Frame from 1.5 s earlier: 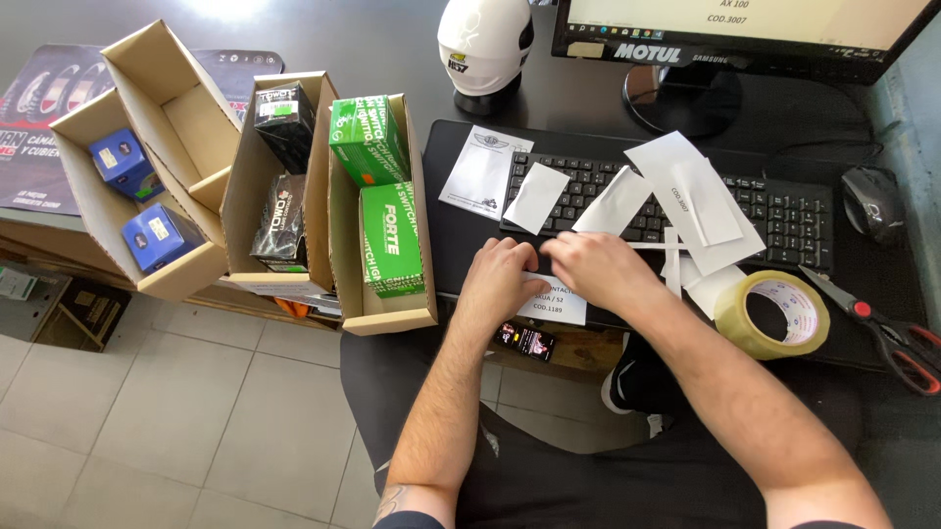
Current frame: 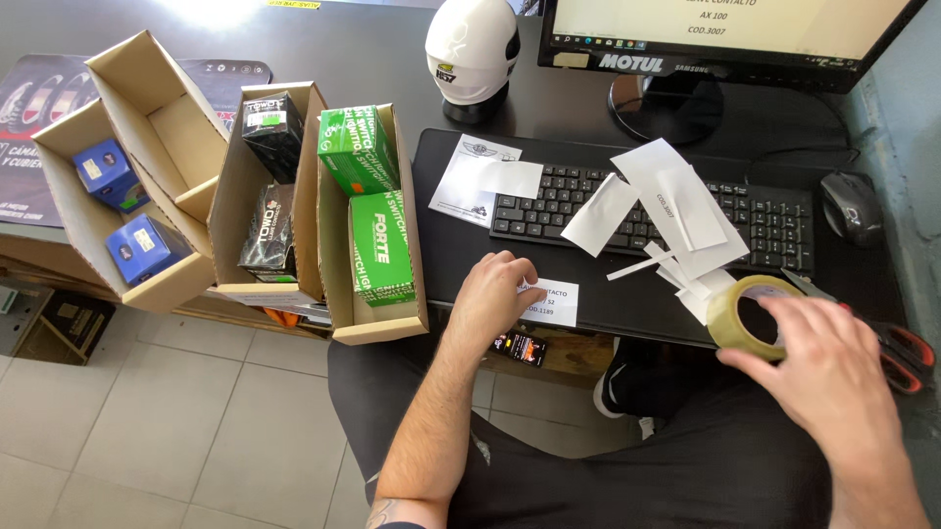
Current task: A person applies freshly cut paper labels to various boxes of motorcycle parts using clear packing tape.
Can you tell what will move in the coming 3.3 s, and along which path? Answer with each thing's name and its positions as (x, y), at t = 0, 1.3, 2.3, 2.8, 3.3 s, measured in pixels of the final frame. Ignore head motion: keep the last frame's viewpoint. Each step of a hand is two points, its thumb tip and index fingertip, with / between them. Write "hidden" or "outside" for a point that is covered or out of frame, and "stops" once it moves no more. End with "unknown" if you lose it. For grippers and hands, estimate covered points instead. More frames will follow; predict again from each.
roll of clear packing tape: (756, 316) (648, 354) (651, 397) (669, 369) (662, 366)
left hand: (544, 301)/(531, 292) (624, 337)/(633, 301) (629, 380)/(633, 374) (626, 360)/(622, 357) (630, 359)/(625, 336)
right hand: (724, 366)/(757, 306) (638, 364)/(649, 358) (648, 376)/(659, 403) (657, 376)/(690, 383) (643, 376)/(690, 384)

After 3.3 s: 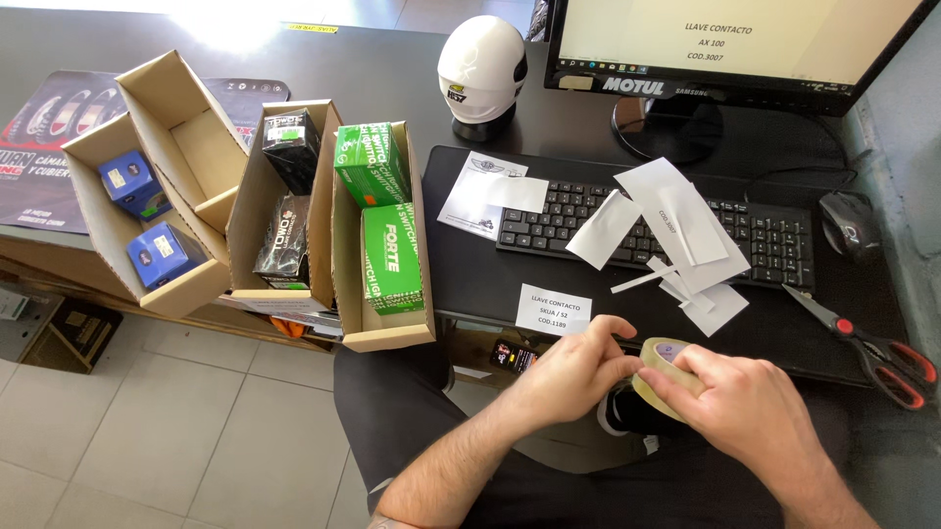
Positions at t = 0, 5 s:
roll of clear packing tape: (669, 378) (845, 361)
right hand: (650, 387)/(697, 396) (797, 362)/(838, 353)

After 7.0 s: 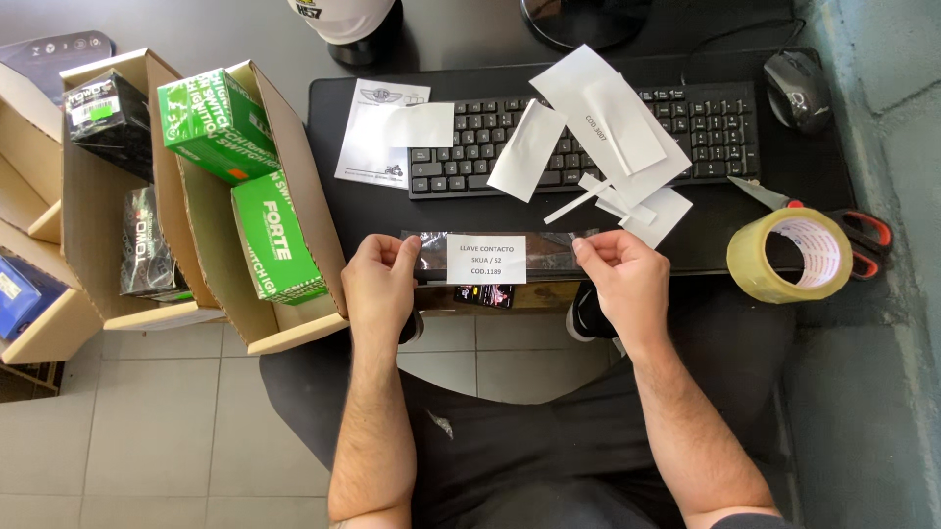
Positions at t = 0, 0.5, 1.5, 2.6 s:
left hand: (414, 250)/(406, 261) (412, 247)/(406, 257) (416, 248)/(409, 257) (409, 283)/(392, 290)
right hand: (578, 250)/(582, 251) (576, 253)/(581, 256) (571, 251)/(580, 257) (601, 256)/(606, 250)

